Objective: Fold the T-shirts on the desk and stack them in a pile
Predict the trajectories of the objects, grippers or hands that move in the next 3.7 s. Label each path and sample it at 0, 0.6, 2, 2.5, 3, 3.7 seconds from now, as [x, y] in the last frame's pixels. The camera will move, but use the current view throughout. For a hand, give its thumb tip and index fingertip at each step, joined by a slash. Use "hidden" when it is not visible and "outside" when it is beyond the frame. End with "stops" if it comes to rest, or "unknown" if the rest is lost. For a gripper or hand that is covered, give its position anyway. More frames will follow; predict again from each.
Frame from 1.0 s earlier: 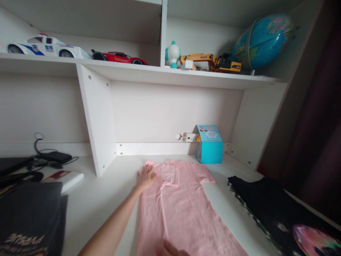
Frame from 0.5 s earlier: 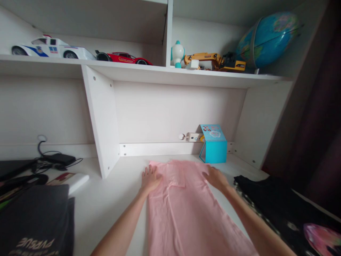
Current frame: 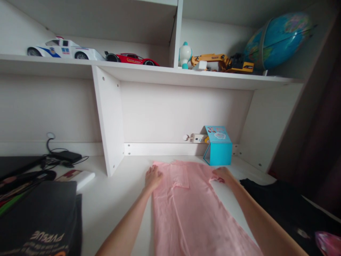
pink T-shirt with black lettering: [191, 210] [186, 209] [181, 218] [179, 213] [179, 209] [177, 199]
left hand: [161, 173]/[158, 167] [158, 171]/[157, 165] [161, 173]/[163, 170] [164, 168]/[165, 162] [154, 163]/[155, 164] [155, 163]/[155, 163]
right hand: [210, 165]/[213, 166] [186, 176]/[190, 173] unknown

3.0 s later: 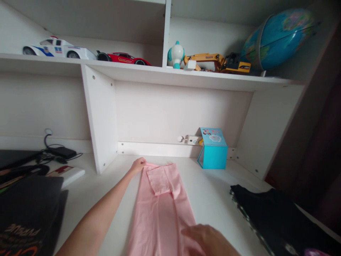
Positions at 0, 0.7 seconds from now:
pink T-shirt with black lettering: [163, 212] [164, 201]
right hand: [186, 242]/[179, 231] [174, 163]/[176, 164]

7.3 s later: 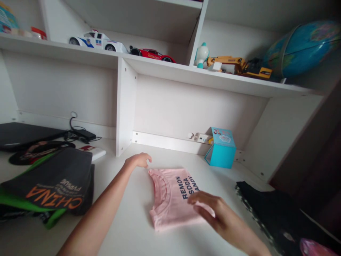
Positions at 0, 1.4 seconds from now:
pink T-shirt with black lettering: [176, 197] [208, 225]
left hand: [148, 167]/[152, 163] [179, 203]/[182, 190]
right hand: [195, 208]/[187, 202] [234, 225]/[233, 226]

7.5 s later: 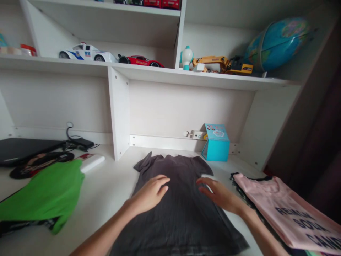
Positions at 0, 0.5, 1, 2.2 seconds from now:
dark gray T-shirt with orange CHINA print: [178, 206] [171, 201] [172, 198] [176, 198]
left hand: [166, 188]/[171, 180] [154, 167]/[150, 162] [160, 167]/[159, 161] unknown
right hand: [202, 186]/[197, 185] [189, 181]/[190, 173] [189, 181]/[191, 172] [204, 156]/[205, 149]

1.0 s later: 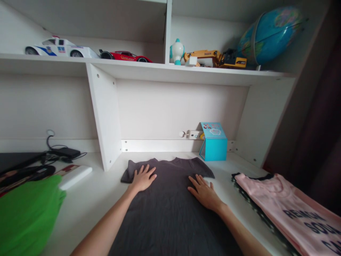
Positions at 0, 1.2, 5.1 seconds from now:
dark gray T-shirt with orange CHINA print: [170, 210] [175, 209] [188, 214]
right hand: [189, 188]/[190, 177] [203, 157]/[204, 150] [210, 176]/[211, 173]

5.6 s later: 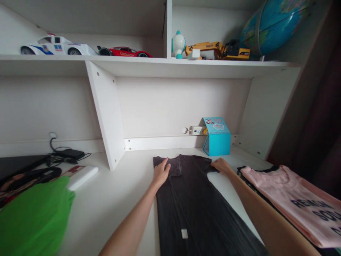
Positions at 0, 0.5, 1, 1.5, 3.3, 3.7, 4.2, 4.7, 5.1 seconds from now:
dark gray T-shirt with orange CHINA print: [197, 208] [187, 208] [186, 209] [182, 209] [177, 207] [181, 211] [183, 223] [196, 233] [184, 199]
left hand: [170, 165]/[169, 158] [162, 161]/[160, 155] [166, 164]/[167, 160] [165, 166]/[165, 160] [168, 161]/[164, 156] [182, 182]/[176, 170] unknown
right hand: [211, 163]/[213, 163] [175, 159]/[171, 151] [228, 218]/[228, 214] [214, 226]/[202, 211] unknown

